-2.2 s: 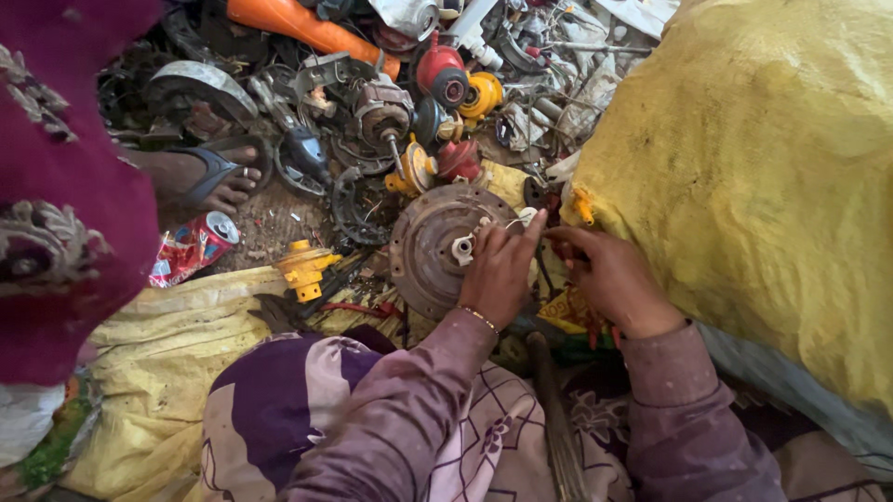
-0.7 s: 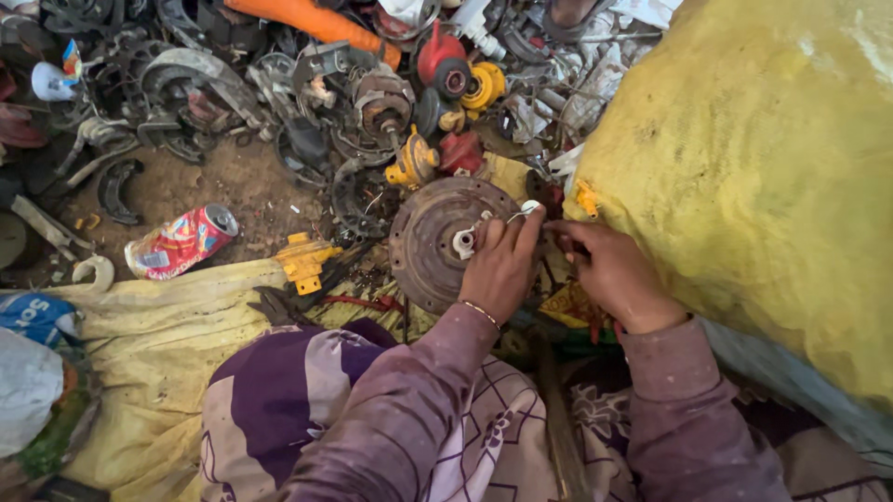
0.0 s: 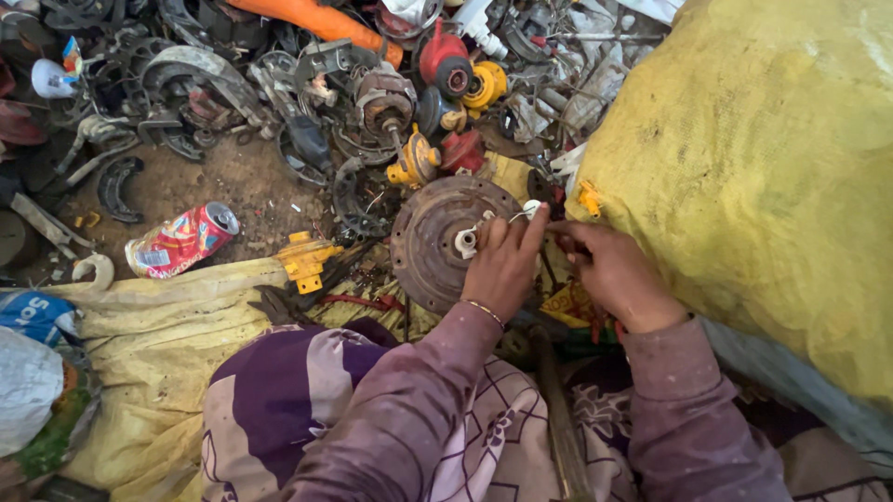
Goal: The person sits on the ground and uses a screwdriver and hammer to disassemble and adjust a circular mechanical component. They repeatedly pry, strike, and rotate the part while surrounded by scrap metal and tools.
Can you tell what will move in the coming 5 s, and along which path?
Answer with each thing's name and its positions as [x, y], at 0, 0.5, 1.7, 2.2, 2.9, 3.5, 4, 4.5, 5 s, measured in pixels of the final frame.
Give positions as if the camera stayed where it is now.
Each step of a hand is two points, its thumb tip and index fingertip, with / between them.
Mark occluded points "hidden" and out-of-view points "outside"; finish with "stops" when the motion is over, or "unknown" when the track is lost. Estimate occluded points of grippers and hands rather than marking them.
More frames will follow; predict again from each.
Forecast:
red-handled screwdriver: hidden hidden hidden hidden hidden [702, 240] [615, 259] stops
left hand: [527, 253]/[544, 202] [525, 252]/[542, 199] [528, 255]/[541, 205] [535, 291]/[549, 261] [433, 266]/[420, 254] [463, 291]/[452, 263] [454, 299]/[449, 292] [459, 291]/[447, 264] [455, 294]/[437, 260]
right hand: [573, 258]/[552, 223] [572, 258]/[553, 223] [574, 253]/[556, 223] [607, 276]/[602, 245] [598, 315]/[595, 304] [670, 303]/[699, 286] [620, 309]/[642, 282] stops

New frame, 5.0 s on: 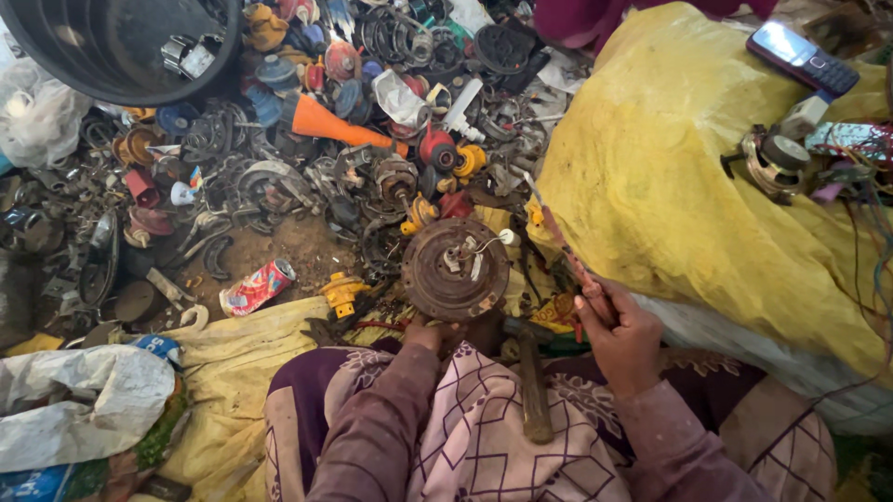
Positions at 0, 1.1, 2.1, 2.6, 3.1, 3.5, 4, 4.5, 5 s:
red-handled screwdriver: [571, 257] [568, 257] [565, 258] [572, 259] [566, 268] [557, 267] [556, 271] [565, 270] [565, 274]
left hand: [461, 319]/[447, 296] [472, 315]/[475, 298] [476, 313]/[486, 300] [406, 264]/[379, 252] [420, 254]/[406, 251] [413, 235]/[405, 229] [419, 234]/[412, 236] [419, 238]/[415, 236] [431, 229]/[423, 226]
right hand: [580, 298]/[593, 275] [579, 300]/[592, 277] [578, 301]/[586, 281] [584, 303]/[597, 278] [580, 309]/[594, 287] [575, 311]/[582, 293] [576, 317]/[585, 295] [583, 316]/[596, 293] [581, 317]/[589, 296]

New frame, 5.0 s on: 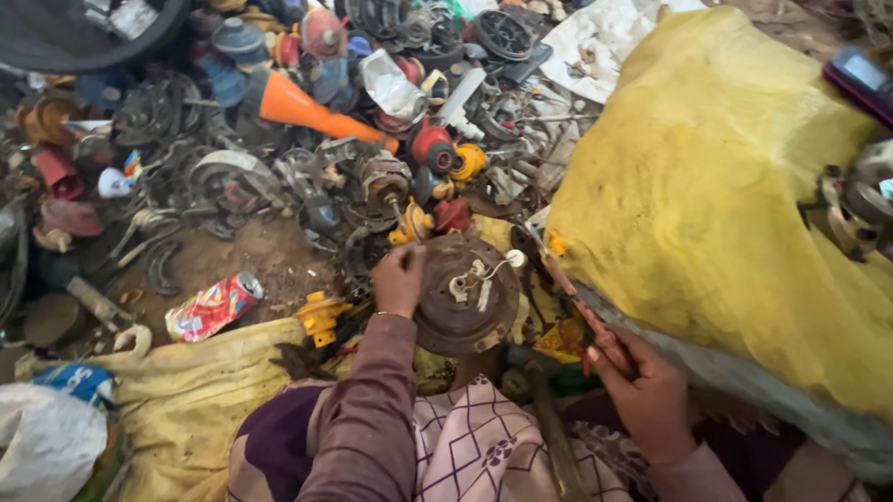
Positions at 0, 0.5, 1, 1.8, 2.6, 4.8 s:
red-handled screwdriver: [578, 303] [573, 300] [583, 299] [627, 338] [595, 336] hidden
black plastic basin with metal parts: [81, 25] [81, 25] [81, 25] [81, 25] [81, 25] outside
left hand: [424, 240]/[412, 234] [432, 235]/[425, 230] [390, 240]/[388, 234] [480, 334]/[441, 249] [494, 322]/[432, 262] outside
right hand: [596, 353]/[604, 329] [593, 352]/[599, 328] [596, 346]/[609, 324] [654, 325]/[669, 308] [592, 315]/[601, 305] unknown

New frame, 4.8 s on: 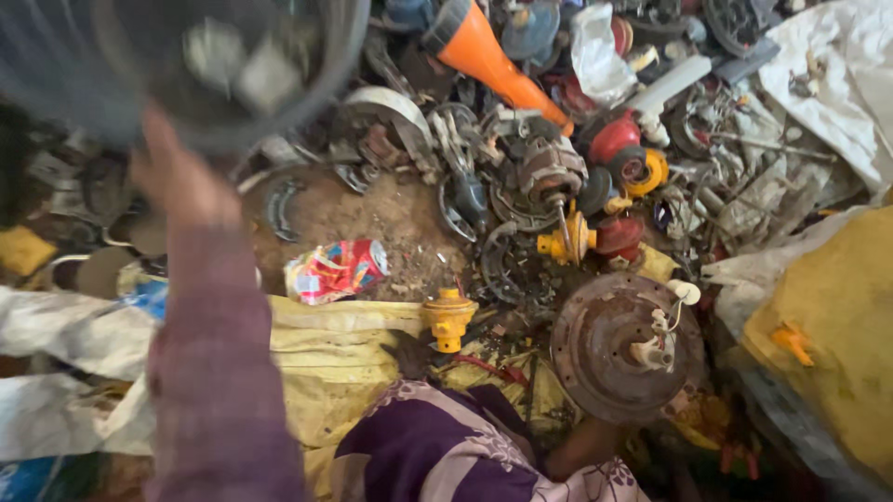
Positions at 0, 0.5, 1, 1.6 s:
black plastic basin with metal parts: [174, 42] [51, 231] [58, 259] [33, 249]
left hand: [124, 66]/[125, 46] [140, 337]/[175, 322] [131, 350]/[135, 334] [524, 258]/[529, 259]

